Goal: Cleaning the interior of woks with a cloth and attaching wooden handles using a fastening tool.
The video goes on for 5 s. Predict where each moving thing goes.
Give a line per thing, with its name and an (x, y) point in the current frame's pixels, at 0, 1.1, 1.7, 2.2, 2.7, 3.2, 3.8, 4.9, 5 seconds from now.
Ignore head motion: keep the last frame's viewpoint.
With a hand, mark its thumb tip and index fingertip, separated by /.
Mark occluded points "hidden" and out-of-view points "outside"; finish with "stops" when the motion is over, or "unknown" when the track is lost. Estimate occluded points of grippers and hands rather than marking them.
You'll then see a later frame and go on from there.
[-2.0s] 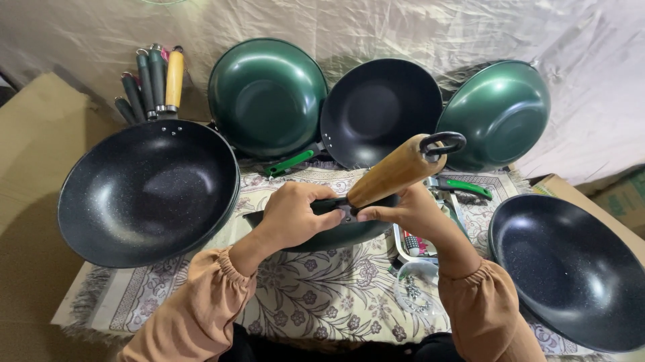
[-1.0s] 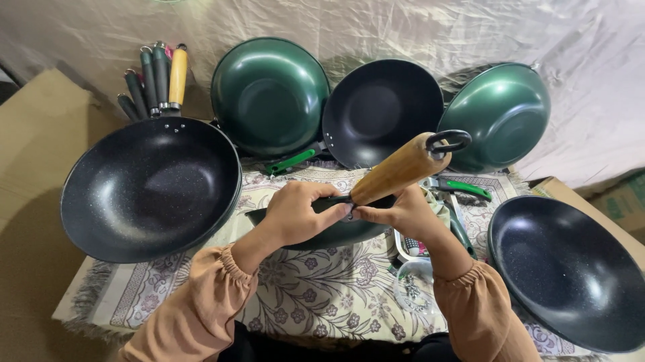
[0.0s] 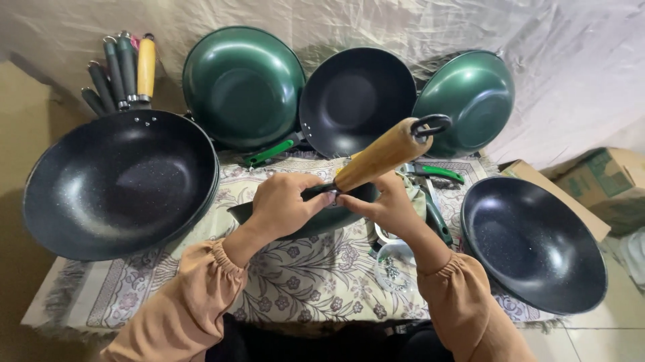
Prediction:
right hand: (339, 200)/(341, 180) (390, 283)/(395, 268) (397, 261)/(390, 259) (401, 268)/(395, 267) (395, 173)/(396, 163) (340, 181)/(327, 180) (335, 191)/(339, 198) (331, 195)/(332, 199) (330, 196)/(332, 198)

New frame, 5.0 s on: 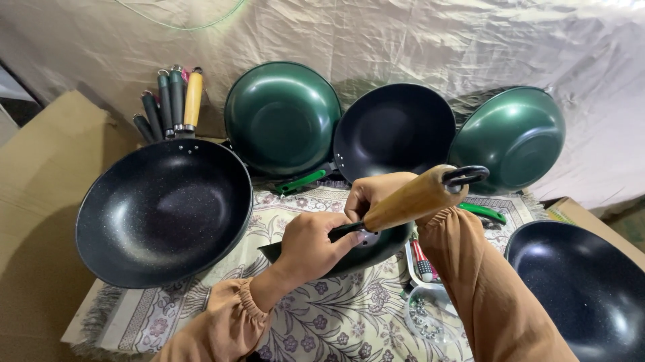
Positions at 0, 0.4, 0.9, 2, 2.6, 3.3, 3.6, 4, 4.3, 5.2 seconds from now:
green wok with wooden handle: (362, 250) (363, 250) (363, 250) (363, 252) (363, 253) (362, 258) (361, 262) (356, 270) (354, 269) (359, 250)
left hand: (361, 229)/(349, 241) (362, 228)/(349, 242) (361, 228)/(349, 243) (360, 228)/(349, 242) (358, 228)/(347, 239) (360, 249)/(356, 236) (360, 255)/(354, 238) (361, 266)/(344, 258) (362, 267)/(342, 258) (360, 242)/(335, 251)
right hand: (359, 234)/(361, 236) (361, 237)/(363, 236) (363, 237)/(361, 235) (363, 215)/(353, 219) (379, 241)/(352, 213) (367, 242)/(359, 221) (368, 242)/(359, 222) (368, 252)/(353, 234) (367, 251)/(358, 234) (421, 321)/(423, 309)

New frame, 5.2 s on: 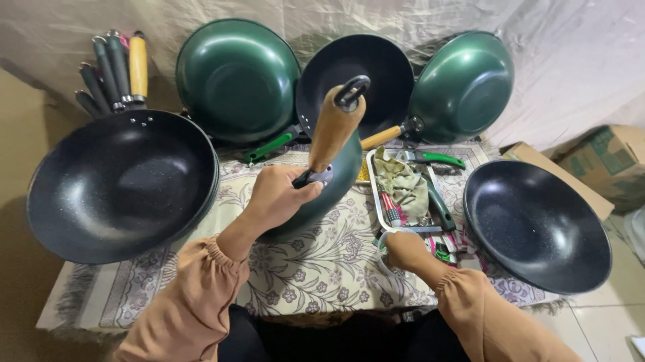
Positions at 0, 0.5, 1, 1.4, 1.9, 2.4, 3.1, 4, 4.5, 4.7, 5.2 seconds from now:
green wok with wooden handle: (322, 195) (320, 198) (320, 199) (317, 205) (315, 206) stops
small metal nut: hidden hidden (349, 173) (330, 187) (324, 190) stops
right hand: (393, 262)/(394, 252) (391, 262)/(392, 251) (352, 179)/(354, 174) (335, 189)/(336, 182) (329, 189)/(332, 190) (328, 187)/(330, 184) (327, 184)/(323, 185) (325, 186)/(324, 186) (325, 186)/(328, 182) (322, 188)/(324, 179) (324, 186)/(325, 184)

